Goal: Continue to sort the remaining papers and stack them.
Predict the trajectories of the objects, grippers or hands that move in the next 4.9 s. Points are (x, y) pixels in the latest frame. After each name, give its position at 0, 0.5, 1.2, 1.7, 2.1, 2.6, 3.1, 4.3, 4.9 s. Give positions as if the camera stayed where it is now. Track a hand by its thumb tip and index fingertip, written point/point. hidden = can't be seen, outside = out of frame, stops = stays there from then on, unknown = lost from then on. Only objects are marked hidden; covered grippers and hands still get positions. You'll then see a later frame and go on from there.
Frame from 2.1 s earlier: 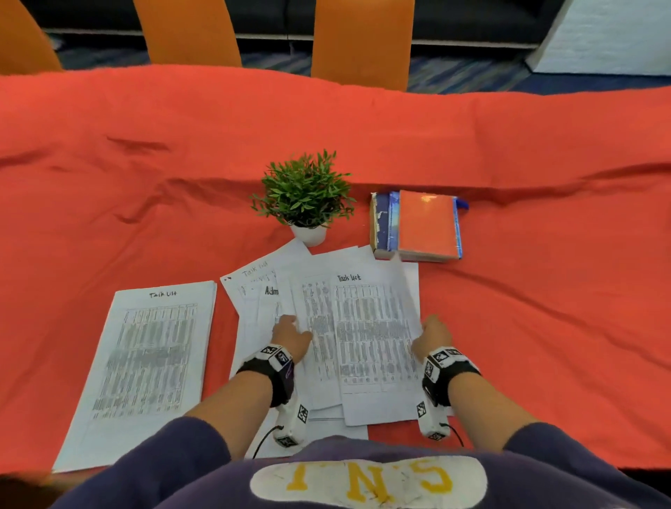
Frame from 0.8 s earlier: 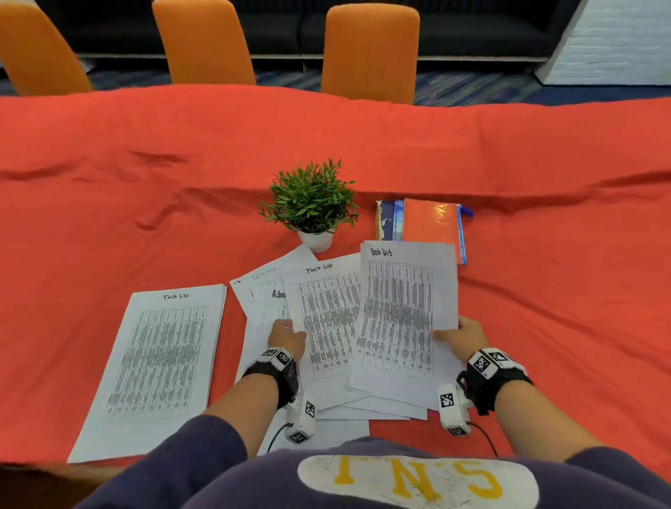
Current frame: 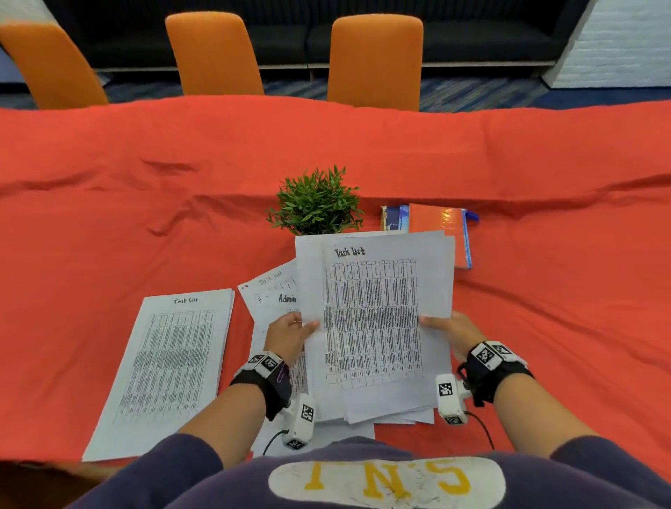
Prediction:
gathered bundle of printed papers: (377, 323) (409, 320) (400, 330) (455, 344) (455, 341) (440, 333) (454, 330) (373, 340) (385, 343)
Task List sheets with black heading: hidden hidden hidden (363, 341) (365, 336) (351, 340) (317, 321) hidden hidden
Admin sheet: (270, 320) (270, 320) (270, 320) (270, 320) (270, 320) (270, 320) (270, 320) (288, 332) (297, 351)
left hand: (317, 324)/(314, 323) (317, 322)/(309, 321) (347, 329)/(352, 321) (336, 349)/(324, 338) (341, 337)/(339, 344) (330, 329)/(312, 323) (276, 311)/(279, 306) (307, 340)/(301, 330) (286, 344)/(280, 334)
right hand: (419, 323)/(419, 314) (444, 320)/(448, 308) (428, 322)/(446, 310) (487, 344)/(491, 334) (487, 342)/(488, 329) (472, 333)/(475, 321) (484, 328)/(486, 322) (413, 342)/(404, 328) (419, 348)/(419, 334)

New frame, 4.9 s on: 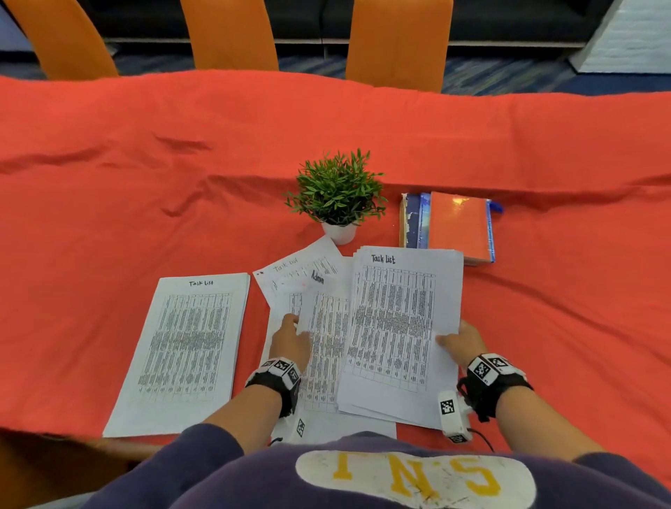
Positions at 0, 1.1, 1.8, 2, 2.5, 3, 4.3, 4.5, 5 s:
gathered bundle of printed papers: (403, 334) (382, 314) (376, 331) (395, 341) (405, 335) (377, 312) (421, 332) (439, 319) (441, 322)
Admin sheet: (320, 341) (361, 309) (368, 324) (390, 332) (399, 327) (373, 304) (417, 322) (437, 311) (438, 311)
sheet with red HR heading: hidden hidden (295, 301) (313, 343) (320, 333) (311, 345) hidden hidden hidden
Task List sheet with gold heading: (294, 267) (294, 267) (294, 267) (294, 267) (294, 267) (294, 267) (309, 315) (311, 332) (319, 342)
left hand: (304, 331)/(297, 321) (315, 288)/(317, 287) (323, 322)/(315, 298) (301, 343)/(290, 325) (292, 326)/(294, 327) (318, 303)/(317, 304) (277, 327)/(276, 318) (270, 335)/(264, 325) (283, 335)/(274, 328)
right hand: (438, 341)/(438, 327) (427, 320)/(419, 302) (409, 334)/(405, 323) (434, 341)/(434, 329) (443, 337)/(443, 326) (416, 320)/(411, 307) (468, 332)/(466, 313) (484, 326)/(488, 310) (485, 326)/(491, 309)

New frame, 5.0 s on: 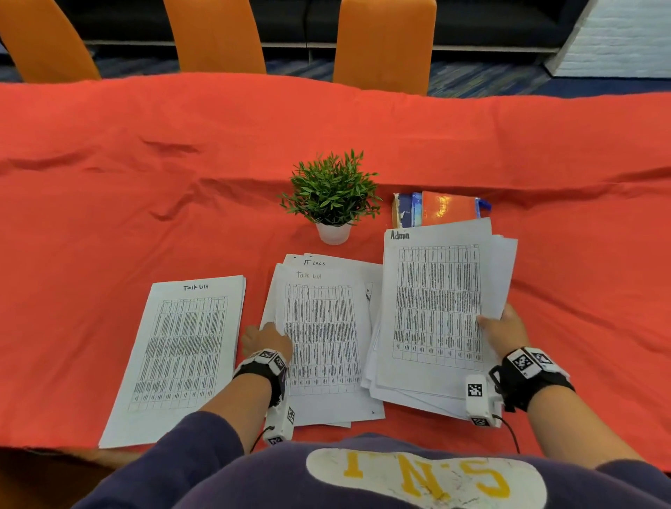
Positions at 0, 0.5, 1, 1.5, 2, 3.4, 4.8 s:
gathered bundle of printed papers: (438, 317) (425, 318) (432, 318) (449, 327) (451, 324) (396, 257) (379, 272)
Admin sheet: (435, 306) (421, 308) (429, 308) (446, 318) (450, 315) hidden hidden
Task List sheet with gold heading: (320, 341) (321, 340) (329, 340) (347, 343) (349, 336) (415, 274) hidden
IT Logs sheet: (330, 264) (332, 267) (339, 250) (347, 265) (358, 248) (388, 185) hidden
left hand: (282, 336)/(272, 329) (279, 331)/(285, 332) (286, 328)/(278, 306) (303, 334)/(294, 321) (293, 315)/(289, 303) (333, 279)/(336, 260) (323, 246)/(317, 229)
right hand: (481, 319)/(486, 303) (467, 319)/(469, 302) (473, 319)/(476, 303) (494, 328)/(495, 312) (497, 326)/(496, 314) (429, 280)/(432, 258) (405, 271)/(407, 253)

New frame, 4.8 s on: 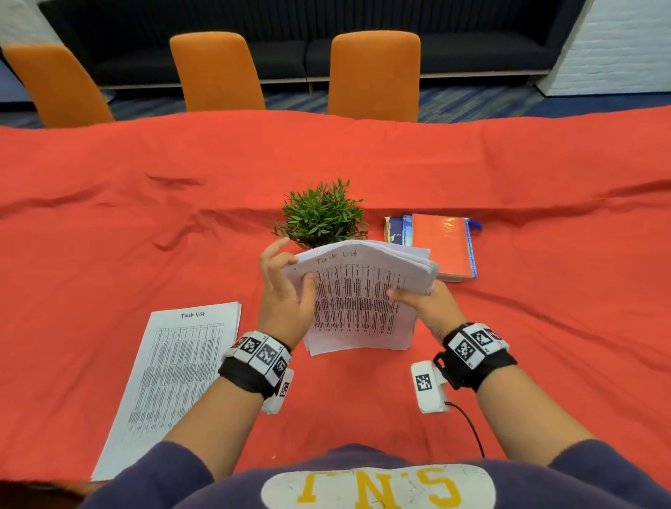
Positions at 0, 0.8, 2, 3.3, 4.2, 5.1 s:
gathered bundle of printed papers: (359, 297) (362, 296) (377, 297) (370, 317) stops
left hand: (304, 273)/(294, 258) (326, 275)/(310, 261) (304, 309)/(303, 294) (284, 293)/(291, 300) (318, 314)/(311, 303) (322, 298)/(322, 286)
right hand: (386, 294)/(388, 277) (388, 295)/(393, 280) (435, 310)/(432, 292) (427, 318)/(430, 293) (421, 313)/(426, 297) (435, 292)/(469, 257)

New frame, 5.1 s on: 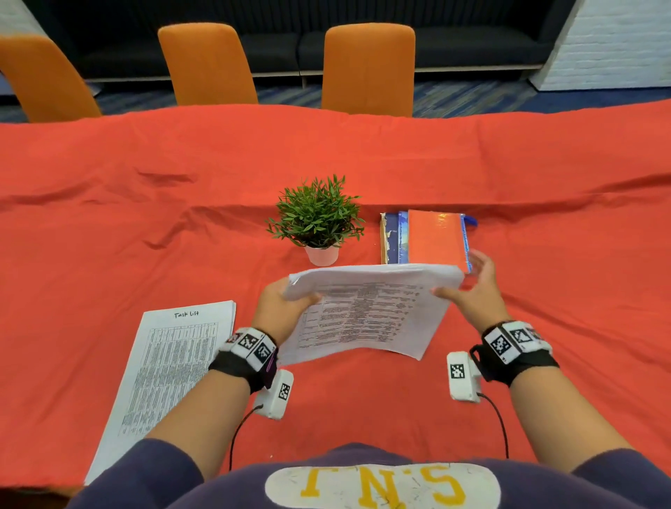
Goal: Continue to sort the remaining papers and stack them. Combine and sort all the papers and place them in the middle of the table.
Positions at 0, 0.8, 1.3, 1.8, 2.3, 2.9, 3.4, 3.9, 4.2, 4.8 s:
gathered bundle of printed papers: (365, 311) (362, 293) (343, 303) (303, 284) (180, 364) (177, 383) (241, 342) (400, 289) (421, 303) (414, 298)
left hand: (319, 296)/(319, 284) (307, 267)/(312, 260) (295, 296)/(292, 289) (250, 294)/(250, 293) (127, 358)/(128, 353) (133, 375)/(132, 378) (199, 331)/(202, 325) (349, 297)/(352, 284) (378, 297)/(374, 276) (372, 279)/(370, 263)
right hand: (433, 289)/(466, 253) (395, 288)/(393, 277) (376, 319)/(374, 306) (338, 296)/(339, 288) (221, 356)/(225, 356) (211, 373)/(224, 367) (270, 345)/(280, 340) (435, 310)/(435, 289) (449, 312)/(452, 291) (442, 332)/(440, 319)

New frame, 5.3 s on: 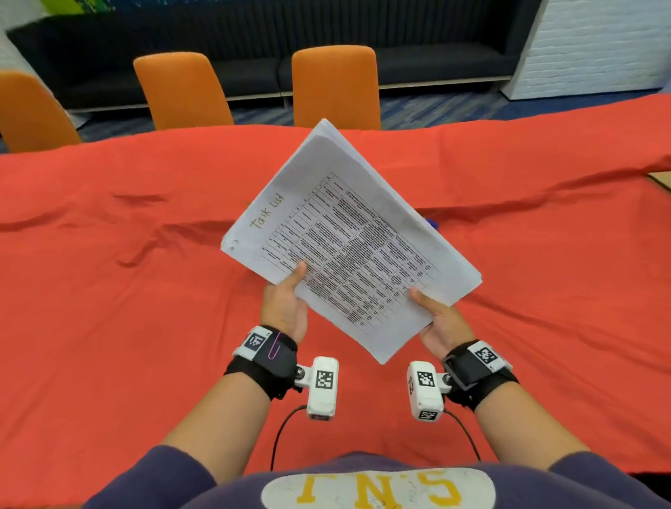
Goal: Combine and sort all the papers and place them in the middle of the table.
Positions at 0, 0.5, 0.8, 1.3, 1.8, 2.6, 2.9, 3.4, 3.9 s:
gathered bundle of printed papers: (351, 244) (374, 324) (371, 334) (373, 337) (369, 302) (373, 299) (369, 306) (370, 294) (372, 347)
left hand: (310, 264)/(300, 259) (305, 316)/(300, 298) (312, 339)/(305, 322) (320, 337)/(310, 325) (341, 284)/(337, 279) (324, 283)/(326, 271) (321, 303)/(318, 289) (320, 299)/(323, 298) (321, 334)/(324, 334)
right hand: (408, 293)/(405, 275) (426, 324)/(430, 312) (423, 349)/(424, 327) (422, 353)/(423, 330) (376, 287)/(386, 234) (402, 287)/(406, 278) (397, 315)/(398, 301) (399, 298)/(400, 289) (417, 333)/(415, 336)

